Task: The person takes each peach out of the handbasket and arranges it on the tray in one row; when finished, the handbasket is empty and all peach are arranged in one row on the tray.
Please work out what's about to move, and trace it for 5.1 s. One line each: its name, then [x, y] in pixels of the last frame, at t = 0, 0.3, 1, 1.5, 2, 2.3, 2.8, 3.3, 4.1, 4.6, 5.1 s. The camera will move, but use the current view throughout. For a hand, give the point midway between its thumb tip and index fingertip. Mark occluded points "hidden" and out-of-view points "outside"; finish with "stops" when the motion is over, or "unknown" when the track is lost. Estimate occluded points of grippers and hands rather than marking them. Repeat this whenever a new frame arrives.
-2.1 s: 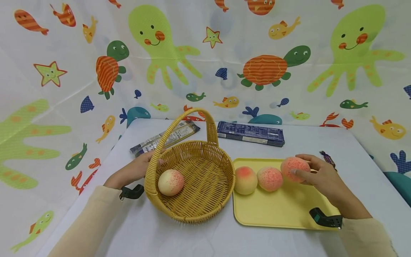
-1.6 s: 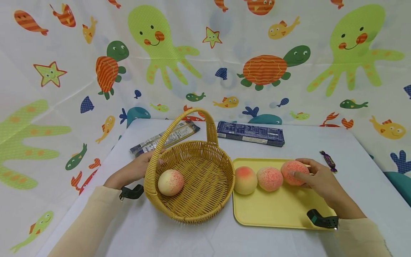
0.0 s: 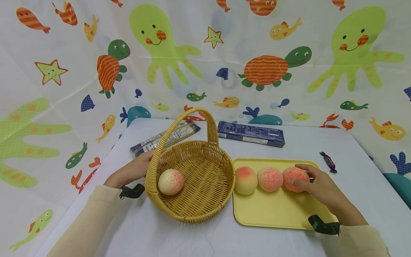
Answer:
right hand: [291, 174] [291, 174] [291, 174] [291, 174] [291, 174] [291, 174] [291, 173] [288, 164] [209, 158] [178, 159] [169, 166]

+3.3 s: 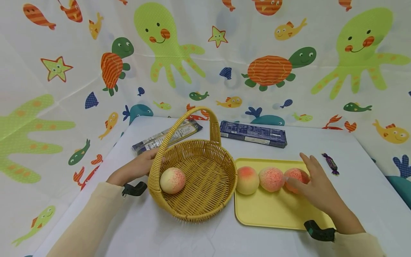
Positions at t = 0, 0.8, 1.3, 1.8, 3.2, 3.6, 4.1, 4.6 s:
cream peach with pink speckled tip: [173, 181] [173, 181] [173, 181] [173, 181] [171, 182] [184, 178] stops
right hand: [290, 165] [212, 157] [181, 157] [171, 165] [164, 179] [175, 175] stops

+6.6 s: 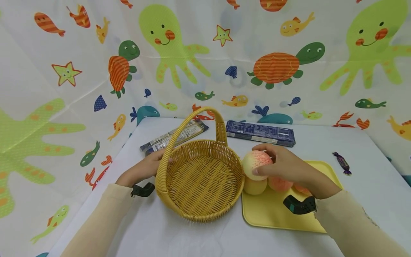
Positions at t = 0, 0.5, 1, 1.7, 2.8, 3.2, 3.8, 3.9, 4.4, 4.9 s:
cream peach with pink speckled tip: [258, 165] [292, 168] [321, 171] [336, 174] [336, 180] stops
right hand: [249, 160] [285, 162] [313, 164] [330, 168] [333, 173] [332, 173] [331, 174] stops

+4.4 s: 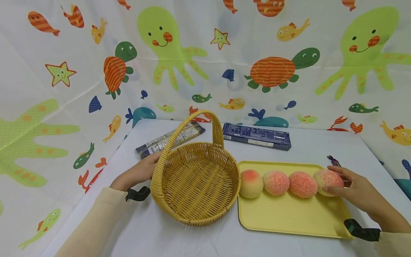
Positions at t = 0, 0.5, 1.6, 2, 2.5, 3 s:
left hand: [168, 158] [168, 159] [163, 154] [155, 140] unknown
right hand: [324, 176] [324, 178] [333, 169] [352, 163] [368, 167] unknown

